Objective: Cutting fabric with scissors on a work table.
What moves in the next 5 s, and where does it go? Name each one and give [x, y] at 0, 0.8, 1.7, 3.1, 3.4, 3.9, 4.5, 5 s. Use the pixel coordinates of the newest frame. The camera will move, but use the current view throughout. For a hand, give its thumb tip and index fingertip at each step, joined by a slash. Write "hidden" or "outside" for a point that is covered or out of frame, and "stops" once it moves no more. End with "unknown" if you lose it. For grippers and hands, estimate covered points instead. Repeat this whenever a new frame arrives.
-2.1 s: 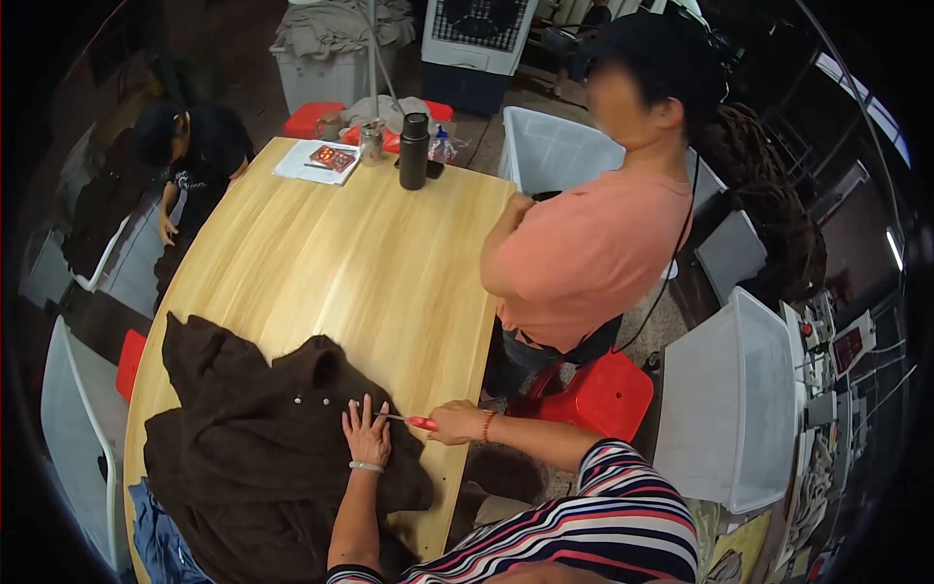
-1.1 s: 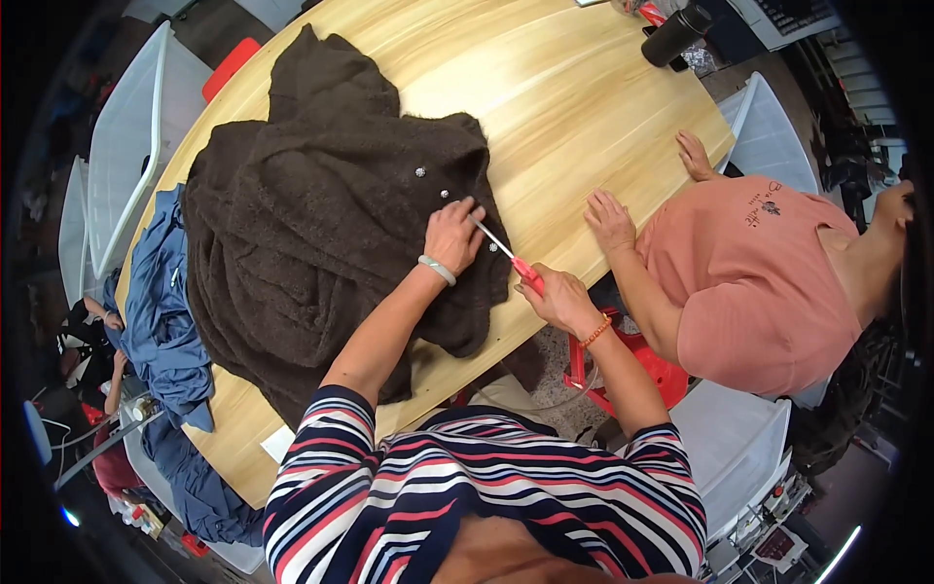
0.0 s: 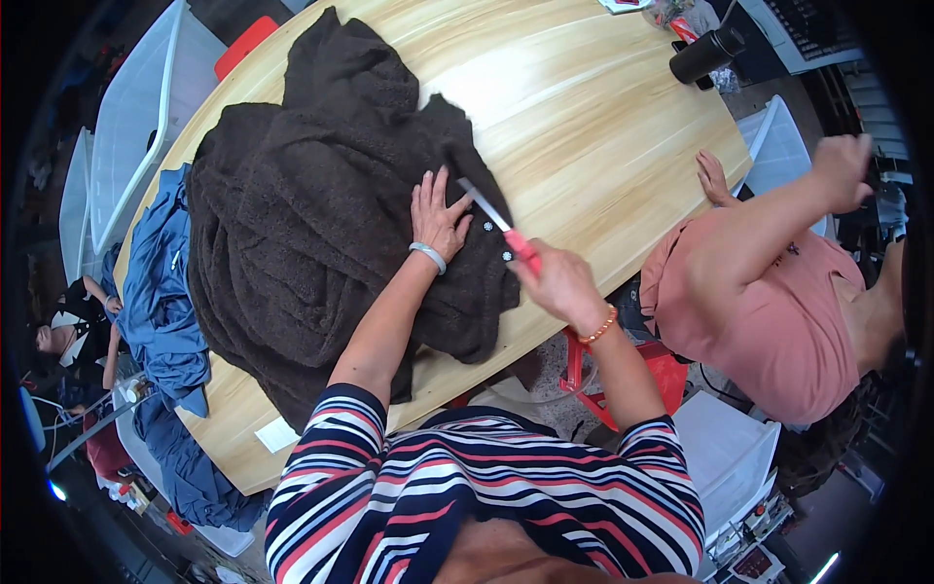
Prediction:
red-handled cutting tool with hose: [512, 238] [499, 237] [548, 274] [565, 270] [576, 256] [560, 152] [507, 324] [465, 398]
dark brown buttoned cardigan: [382, 226] [380, 226] [404, 222] [386, 207] [516, 171] [597, 147] [637, 179] [637, 179]
dark brown buttoned cardigan: hidden hidden hidden hidden [299, 266] [295, 266] [310, 300] [324, 302]
left hand: [468, 216]/[470, 198] [448, 220]/[446, 204] [482, 238]/[485, 211] [474, 231]/[463, 197] [572, 306]/[589, 288] [382, 313]/[381, 301] [396, 371]/[392, 337] [403, 345]/[404, 322]
right hand: [517, 262]/[533, 257] [510, 263]/[524, 258] [551, 296]/[566, 290] [553, 296]/[554, 283] [574, 284]/[573, 265] [560, 174]/[570, 155] [514, 347]/[506, 316] [479, 417]/[482, 401]

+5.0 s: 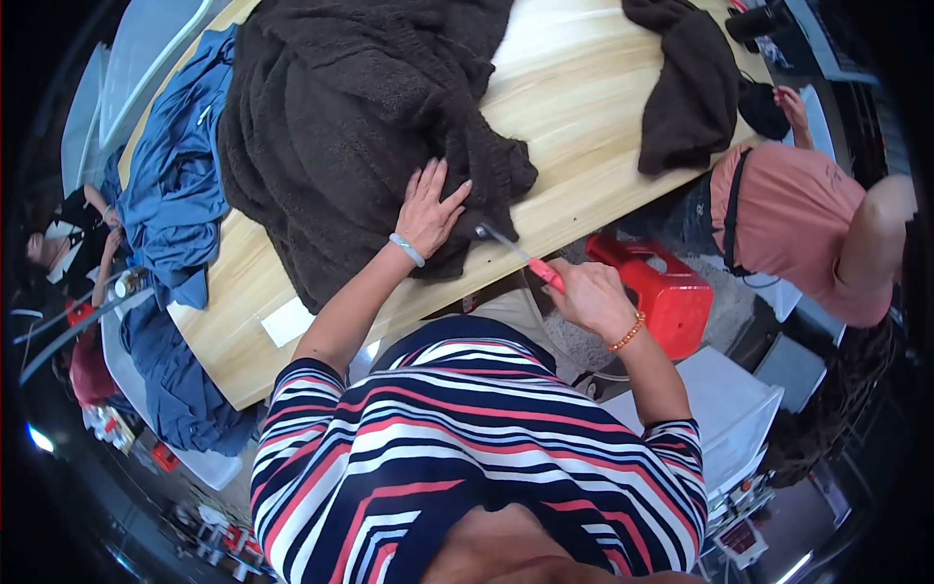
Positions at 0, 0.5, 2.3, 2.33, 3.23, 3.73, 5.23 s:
red-handled cutting tool with hose: [536, 264] [561, 283] [568, 182] [566, 175] [455, 170] [403, 123] [422, 111]
dark brown buttoned cardigan: [387, 146] [383, 136] [381, 122] [381, 118] [365, 122] [356, 119] [373, 119]
left hand: [462, 210]/[470, 182] [507, 225]/[509, 188] [370, 59]/[330, 54] [370, 71]/[336, 62] [370, 135]/[363, 127] [336, 93]/[335, 90] [347, 89]/[341, 92]
right hand: [550, 287]/[554, 270] [565, 306]/[573, 286] [572, 201]/[576, 179] [568, 197]/[571, 175] [479, 194]/[485, 174] [429, 150]/[443, 135] [439, 143]/[452, 129]

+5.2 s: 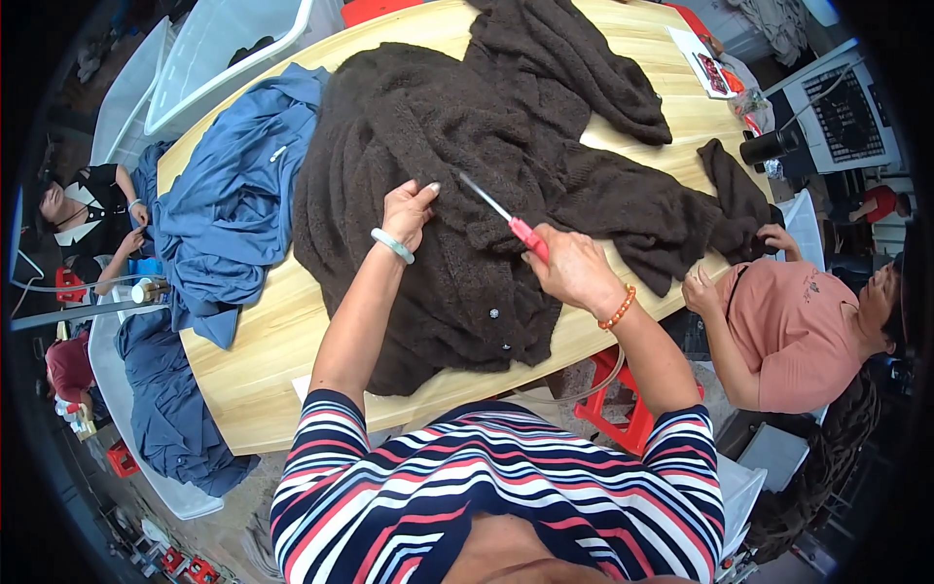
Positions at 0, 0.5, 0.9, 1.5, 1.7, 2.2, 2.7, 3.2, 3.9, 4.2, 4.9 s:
red-handled cutting tool with hose: [517, 226] [588, 285] [595, 297] [676, 226] [799, 218] [666, 248] [623, 262] [628, 283] [562, 192] [588, 256] [563, 203]
dark brown buttoned cardigan: [445, 212] [462, 225] [479, 210] [601, 226] [679, 216] [698, 205] stops
dark brown buttoned cardigan: hidden hidden hidden hidden [505, 194] [505, 194] [505, 194] [498, 174] [502, 178] [493, 179] [502, 168]
left hand: [438, 181]/[433, 183] [375, 246]/[375, 236] [467, 268]/[452, 257] [746, 352]/[745, 335] [773, 321]/[784, 295] [527, 310]/[535, 266] [510, 249]/[503, 231] [541, 190]/[534, 172] [532, 232]/[514, 210] [525, 233]/[512, 218] [506, 182]/[503, 176]
right hand: [529, 258]/[538, 247] [589, 308]/[593, 293] [605, 319]/[609, 308] [692, 292]/[701, 282] [774, 228]/[779, 227] [667, 273]/[673, 247] [622, 286]/[629, 265] [627, 306]/[632, 280] [579, 211]/[581, 211] [603, 271]/[599, 261] [573, 226]/[577, 223]

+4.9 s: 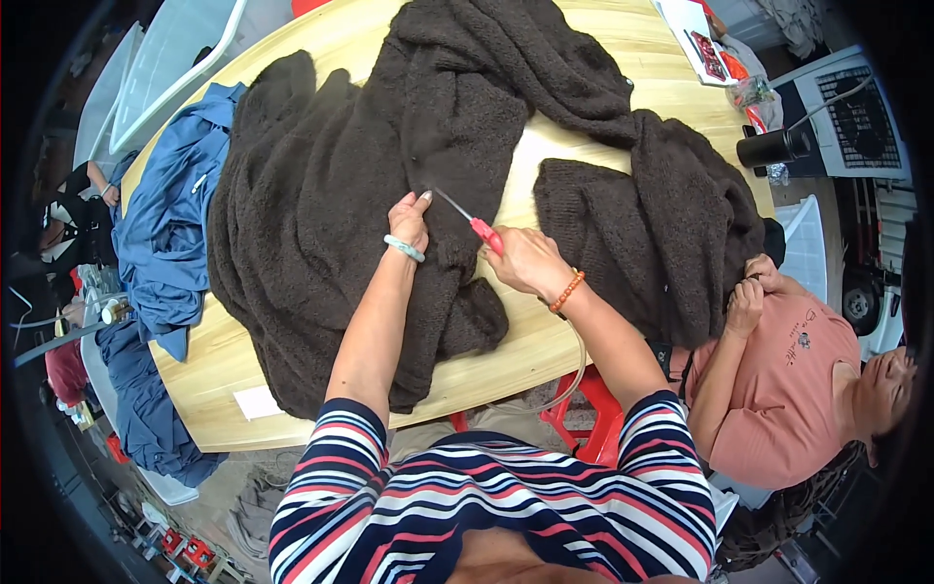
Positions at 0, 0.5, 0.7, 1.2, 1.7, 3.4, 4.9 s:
red-handled cutting tool with hose: [479, 228] [492, 241] [497, 223] [479, 187] [499, 225] [587, 302] [337, 284]
dark brown buttoned cardigan: [416, 182] [413, 182] [414, 177] [413, 173] [409, 189] [252, 327] [348, 237]
left hand: [429, 194]/[427, 187] [421, 176]/[424, 169] [417, 152]/[417, 149] [415, 165]/[420, 159] [410, 157]/[415, 164] [68, 222]/[64, 200] [210, 226]/[214, 208]
right hand: [487, 257]/[498, 250] [501, 264]/[507, 248] [499, 250]/[508, 234] [478, 219]/[492, 213] [502, 256]/[514, 247] [553, 341]/[547, 310] [359, 307]/[353, 285]

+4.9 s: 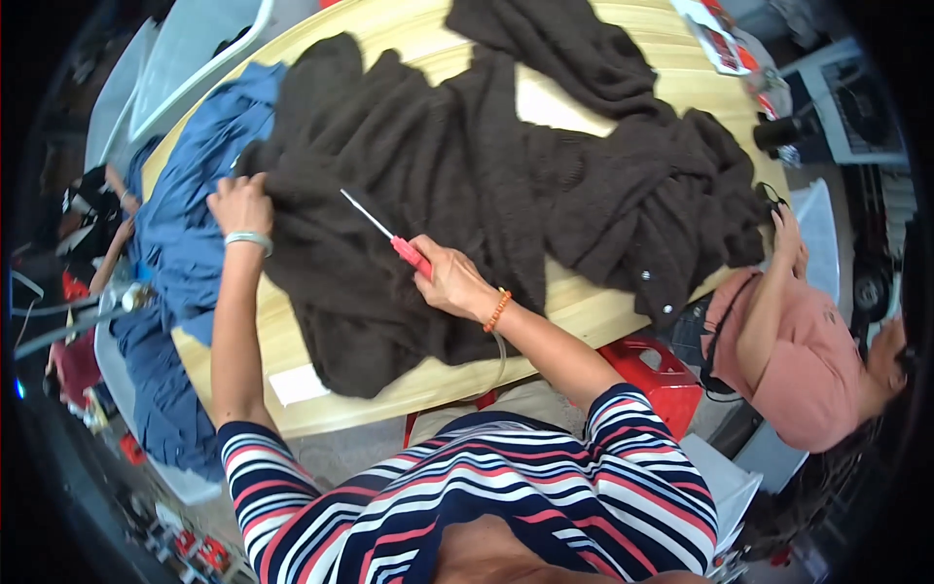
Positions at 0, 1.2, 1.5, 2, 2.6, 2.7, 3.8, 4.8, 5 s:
red-handled cutting tool with hose: [401, 247] [566, 285] [583, 300] [570, 298] [567, 339] [569, 349] [551, 295] [563, 336] hidden
dark brown buttoned cardigan: [409, 204] [415, 211] [420, 209] [417, 206] [459, 175] [450, 175] [430, 193] [424, 197] [497, 285]
left hand: [260, 190]/[264, 172] [520, 232]/[513, 189] [528, 274]/[521, 230] [522, 297]/[535, 265] [515, 290]/[542, 257] [510, 288]/[540, 256] [521, 299]/[540, 265] [496, 298]/[503, 275] [536, 448]/[547, 428]
right hand: [424, 271]/[418, 248] [565, 297]/[578, 293] [584, 323]/[595, 313] [572, 321]/[585, 318] [569, 365]/[580, 362] [571, 369]/[583, 365] [551, 329]/[565, 322] [556, 354]/[569, 349] [533, 365]/[537, 338]

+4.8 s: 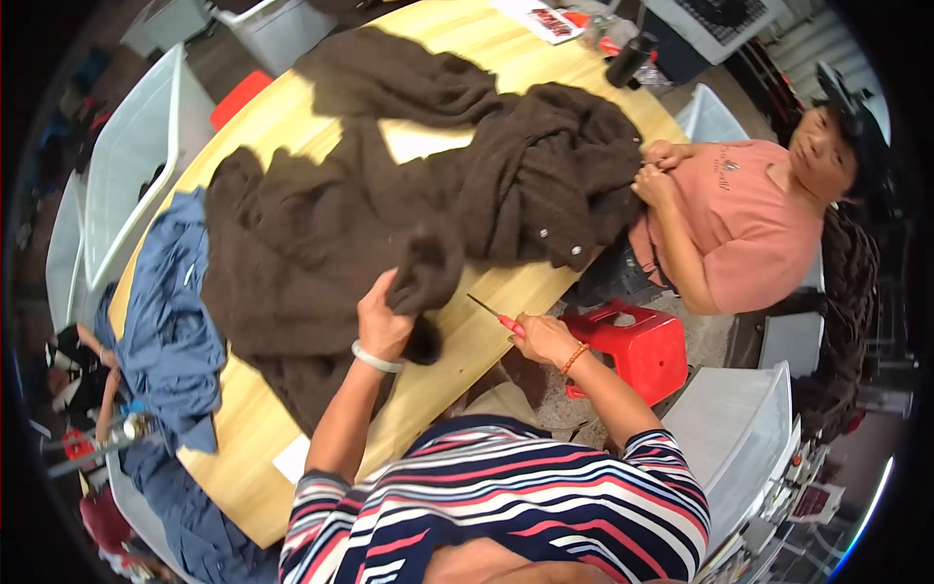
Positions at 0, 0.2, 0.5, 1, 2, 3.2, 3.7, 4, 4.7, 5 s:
red-handled cutting tool with hose: [506, 321] hidden hidden hidden [583, 253] [497, 253] [478, 272] [441, 290] [334, 296] [347, 306]
dark brown buttoned cardigan: [336, 248] [404, 282] [443, 316] [632, 116] [567, 146] stops
dark brown buttoned cardigan: [397, 80] [397, 80] [397, 80] [397, 80] [381, 100] [305, 223] [292, 257] [295, 252] [315, 247] [304, 254]
left hand: [420, 303]/[417, 281] [492, 396]/[491, 373] [464, 389]/[466, 349] [636, 164]/[622, 141] [372, 153]/[375, 142] [212, 298]/[188, 288] [320, 374]/[327, 366] [327, 325]/[310, 305] [300, 296]/[292, 285] [313, 308]/[296, 285]
right hand: [508, 339]/[519, 330] [484, 350]/[477, 327] [489, 318]/[479, 290] [638, 174]/[644, 151] [582, 272]/[579, 244] [505, 269]/[496, 247] [485, 291]/[473, 269] [452, 302]/[440, 281] [346, 310]/[353, 296] [363, 327]/[364, 311]

